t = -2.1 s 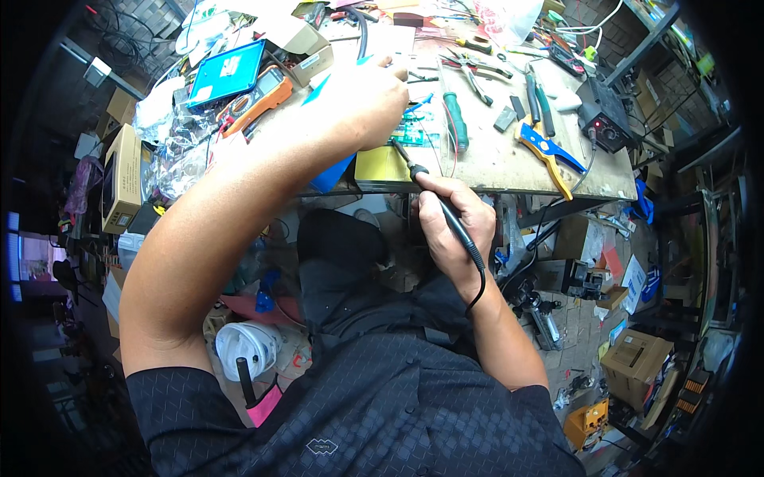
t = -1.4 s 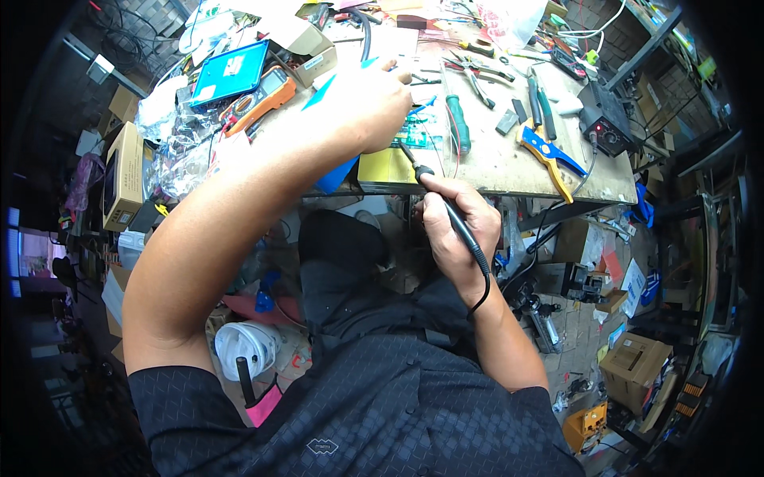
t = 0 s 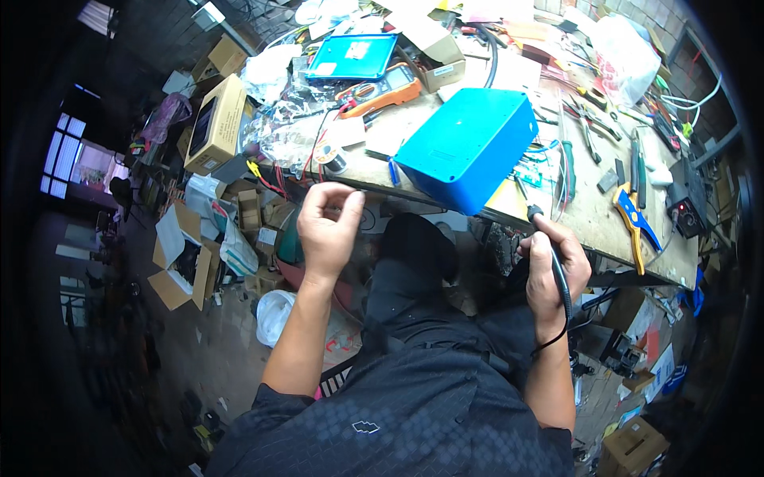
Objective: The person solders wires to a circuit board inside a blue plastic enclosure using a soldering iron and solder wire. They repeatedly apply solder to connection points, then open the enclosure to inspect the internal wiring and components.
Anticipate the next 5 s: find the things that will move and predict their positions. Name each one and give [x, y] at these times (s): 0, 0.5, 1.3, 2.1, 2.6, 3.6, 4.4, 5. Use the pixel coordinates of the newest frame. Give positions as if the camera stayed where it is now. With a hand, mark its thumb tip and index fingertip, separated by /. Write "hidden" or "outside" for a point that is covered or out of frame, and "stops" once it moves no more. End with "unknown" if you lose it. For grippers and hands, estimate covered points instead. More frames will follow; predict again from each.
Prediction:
solder wire spool with red label: [330, 157] [328, 158] [483, 205] [518, 197] [521, 199] [521, 197] [504, 186] [332, 183]
left hand: [361, 199]/[349, 193] [337, 153]/[326, 148] [464, 219]/[472, 182] [486, 208]/[499, 179] [487, 211]/[500, 181] [487, 209]/[499, 180] [474, 202]/[480, 159] [338, 181]/[324, 168]

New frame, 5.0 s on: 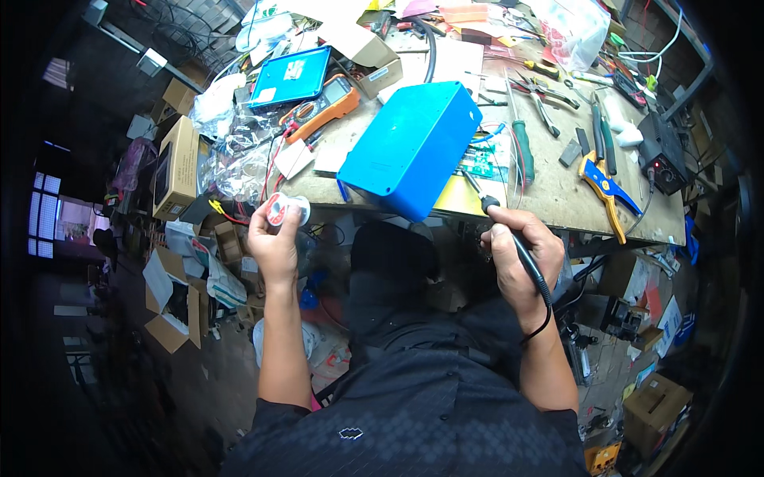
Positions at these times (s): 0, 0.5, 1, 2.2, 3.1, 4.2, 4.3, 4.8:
black soldering iron: [513, 236] [511, 238] [510, 235] [508, 236] [508, 236] [567, 271] [595, 279] [685, 276]
solder wire spool with red label: [285, 211] [293, 189] stops
small blue-handled screwdriver: [341, 187] [341, 187] [337, 188] [436, 228] [439, 218] [436, 222] [437, 222] [425, 217]
left hand: [294, 207]/[279, 196] [312, 197]/[283, 178] [343, 187]/[331, 183] [442, 236]/[432, 217] [444, 230]/[436, 204] [443, 231]/[436, 206] [444, 231]/[437, 207] [429, 228]/[422, 203]
right hand: [496, 228]/[492, 208] [493, 226]/[490, 208] [493, 225]/[489, 208] [492, 224]/[490, 208] [491, 227]/[488, 209] [552, 265]/[556, 241] [588, 278]/[594, 255] [685, 263]/[691, 259]

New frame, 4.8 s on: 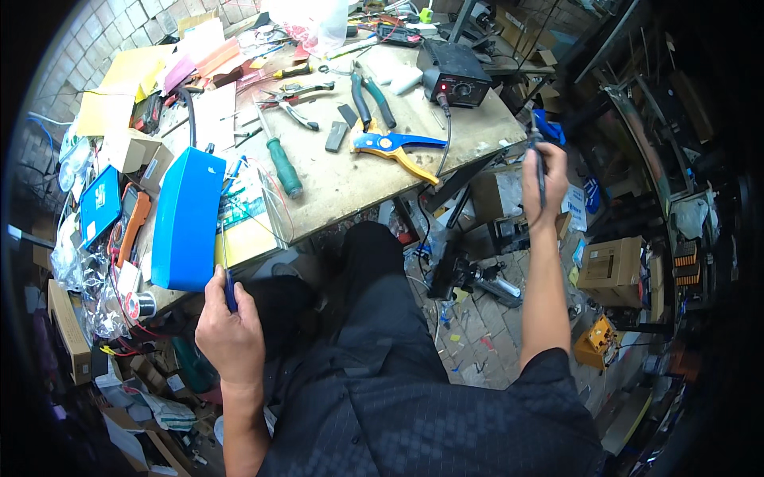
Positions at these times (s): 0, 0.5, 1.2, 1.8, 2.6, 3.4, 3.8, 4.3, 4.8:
black soldering iron: [538, 165] [506, 122] [524, 137] [359, 271] [302, 258] stops
small blue-handled screwdriver: [228, 279] [235, 276] [257, 318] [245, 288] [245, 281] [243, 279] [242, 276] stops
left hand: [233, 287]/[218, 269] [244, 283]/[226, 267] [266, 334]/[245, 314] [254, 299]/[232, 280] [257, 291]/[232, 275] [254, 288]/[228, 270] [253, 283]/[229, 264] [252, 285]/[235, 270] [251, 285]/[234, 271]
right hand: [530, 153]/[537, 145] [513, 134]/[501, 122] [526, 143]/[520, 127] [360, 273]/[340, 247] [293, 259]/[278, 240] [291, 257]/[278, 238] stops

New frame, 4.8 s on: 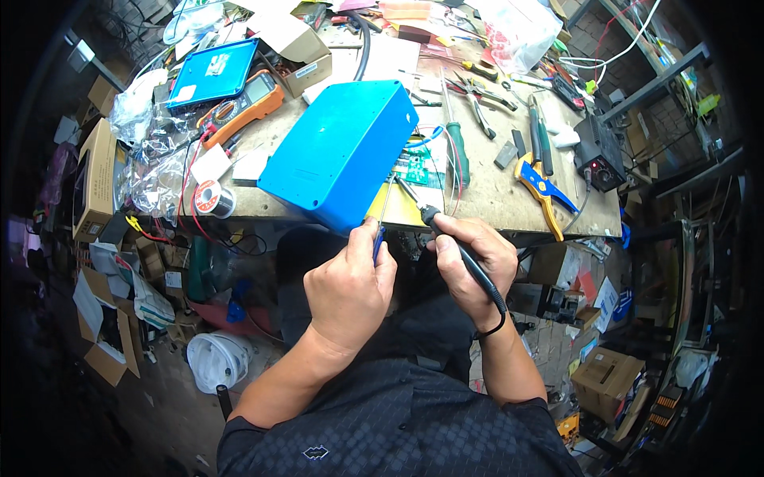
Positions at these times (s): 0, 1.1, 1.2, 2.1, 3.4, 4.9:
black soldering iron: [457, 247] [458, 243] [458, 243] [455, 246] [624, 266] [618, 226]
small blue-handled screwdriver: [380, 230] [379, 228] [379, 228] [377, 228] [362, 230] [170, 172]
left hand: [383, 247]/[373, 225] [382, 246]/[372, 223] [380, 247]/[372, 224] [378, 248]/[370, 226] [365, 244]/[357, 220] [176, 168]/[171, 166]
right hand: [442, 239]/[440, 218] [440, 235]/[438, 215] [440, 235]/[438, 214] [437, 240]/[435, 218] [619, 254]/[626, 247] [628, 271]/[641, 249]

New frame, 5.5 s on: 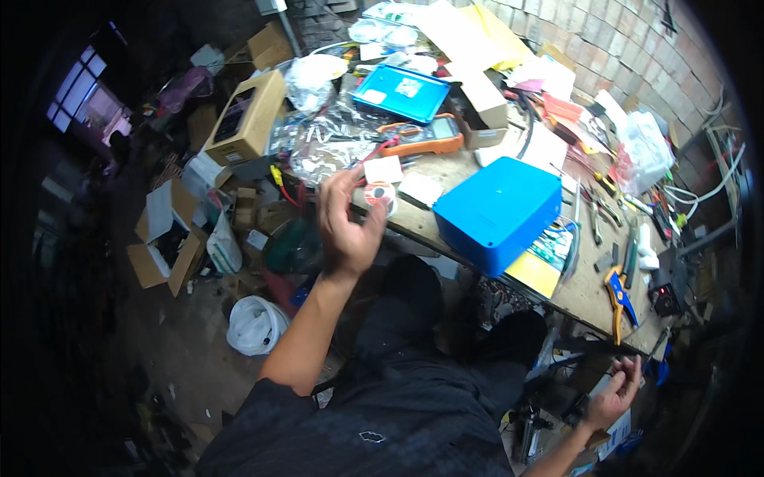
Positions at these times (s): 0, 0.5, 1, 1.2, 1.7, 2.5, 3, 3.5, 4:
blue plastic enclosure: [498, 213] [497, 210] [488, 213] [484, 210] [472, 209] [468, 223] [473, 232] [479, 249] [481, 257]
yellow battery pack with green circuit board: [543, 259] [543, 259] [543, 259] [543, 259] [535, 254] [529, 253] [517, 270] [519, 279] [523, 290]
left hand: [389, 201]/[358, 169] [456, 256]/[474, 207] [460, 266]/[446, 216] [458, 266]/[438, 218] [450, 274]/[425, 238] [447, 281]/[429, 253] [459, 307]/[431, 273] [459, 318]/[436, 277] [457, 323]/[432, 280]
right hand: [622, 374]/[637, 357] [551, 355]/[559, 336] [512, 312]/[513, 303] [520, 287]/[498, 287] [528, 269]/[495, 286] [522, 281]/[483, 294] [524, 307]/[489, 321] [521, 326]/[493, 326] [527, 337]/[498, 329]

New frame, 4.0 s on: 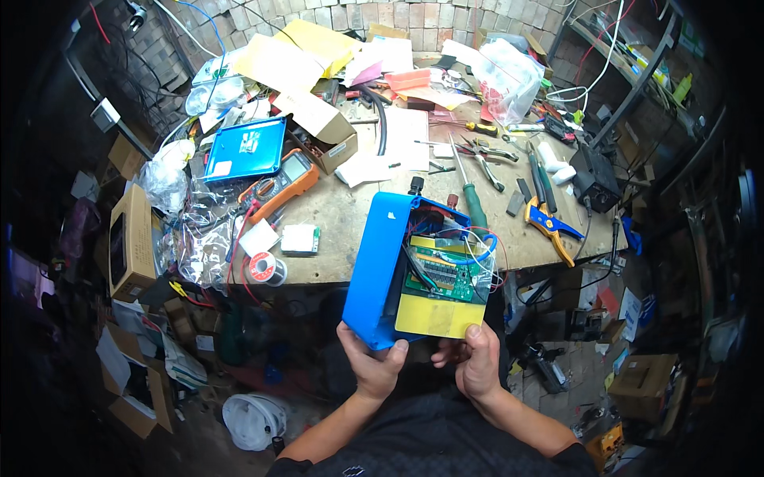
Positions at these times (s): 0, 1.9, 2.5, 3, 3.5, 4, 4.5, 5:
blue plastic enclosure: [394, 270] [368, 279] [390, 283] [387, 270] [377, 262] [368, 256] stops
yellow battery pack with green circuit board: [443, 289] [437, 309] [435, 301] [394, 278] [371, 271] [363, 261] stops
left hand: [404, 341]/[361, 313] [385, 370]/[345, 333] [403, 372]/[370, 331] [365, 338]/[361, 299] [348, 312]/[359, 292] [356, 303]/[325, 273] [392, 325]/[330, 268] [389, 323]/[338, 281]
right hand: [477, 321]/[447, 324] [466, 327]/[448, 347] [470, 319]/[441, 336] [423, 314]/[424, 335] [414, 297]/[425, 276] [413, 302]/[424, 236] [412, 307]/[421, 245] [416, 304]/[414, 246]

